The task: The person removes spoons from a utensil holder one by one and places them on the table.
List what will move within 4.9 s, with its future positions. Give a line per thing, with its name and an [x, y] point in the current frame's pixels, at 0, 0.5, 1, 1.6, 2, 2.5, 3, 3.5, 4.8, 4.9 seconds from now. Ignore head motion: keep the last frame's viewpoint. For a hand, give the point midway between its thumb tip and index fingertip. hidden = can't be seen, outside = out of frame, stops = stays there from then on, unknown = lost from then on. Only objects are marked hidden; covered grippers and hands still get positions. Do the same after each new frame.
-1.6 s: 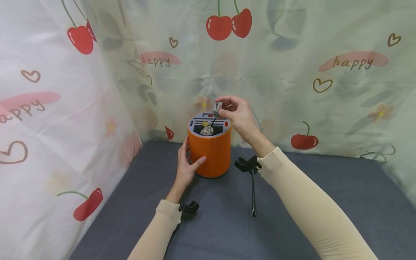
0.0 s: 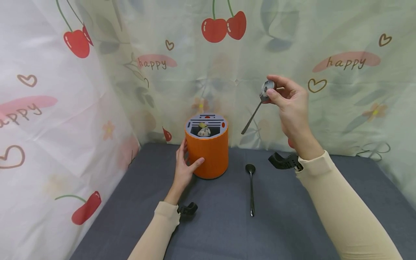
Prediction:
long silver spoon: [257, 110] [263, 127] [263, 151] [268, 167] [268, 178] [267, 188] [265, 190] stops
right hand: [264, 85] [265, 105] [266, 123] [267, 138] [268, 148] [264, 158] [263, 164] [262, 167] stops

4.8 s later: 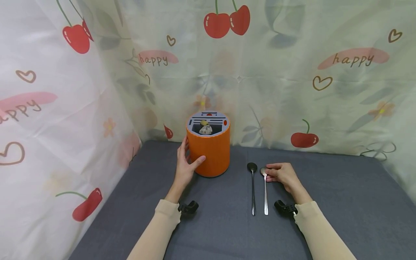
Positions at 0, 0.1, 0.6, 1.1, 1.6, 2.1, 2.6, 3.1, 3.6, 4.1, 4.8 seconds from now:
right hand: [264, 167] [264, 167] [263, 168] [264, 168] [264, 167] [268, 156] [265, 150] [261, 144] [256, 140] [253, 135] [243, 126]

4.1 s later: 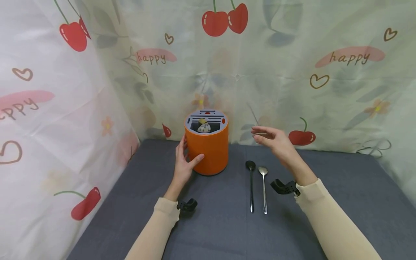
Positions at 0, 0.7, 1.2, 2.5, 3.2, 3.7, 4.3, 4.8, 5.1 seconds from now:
right hand: [251, 133] [242, 124] [239, 121] [223, 114] [209, 117] [203, 118] [204, 118] [207, 117] [207, 124]

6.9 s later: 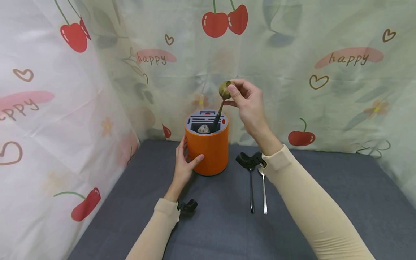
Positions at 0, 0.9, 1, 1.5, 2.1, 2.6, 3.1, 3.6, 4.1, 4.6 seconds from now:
gold spoon with teal handle: [220, 110] [245, 121] [249, 127] [263, 145] [271, 152] [277, 159] [282, 173] [279, 186] [279, 191] [279, 191]
right hand: [226, 87] [245, 98] [249, 103] [263, 121] [272, 128] [277, 134] [279, 146] [276, 159] [274, 166] [274, 166]

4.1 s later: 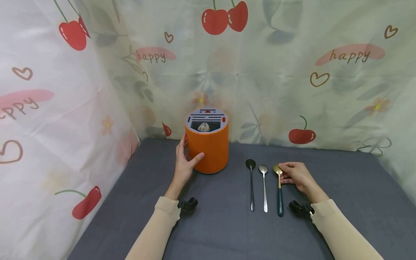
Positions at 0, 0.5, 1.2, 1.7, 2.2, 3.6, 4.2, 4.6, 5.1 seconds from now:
right hand: [275, 164] [275, 165] [274, 166] [274, 166] [274, 166] [277, 161] [273, 151] [269, 148] [262, 143]

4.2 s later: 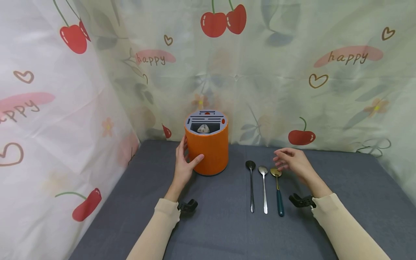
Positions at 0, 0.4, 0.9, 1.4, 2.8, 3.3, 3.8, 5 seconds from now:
right hand: [272, 152] [268, 150] [261, 144] [254, 138] [238, 124] [232, 121] [224, 119] [205, 124]

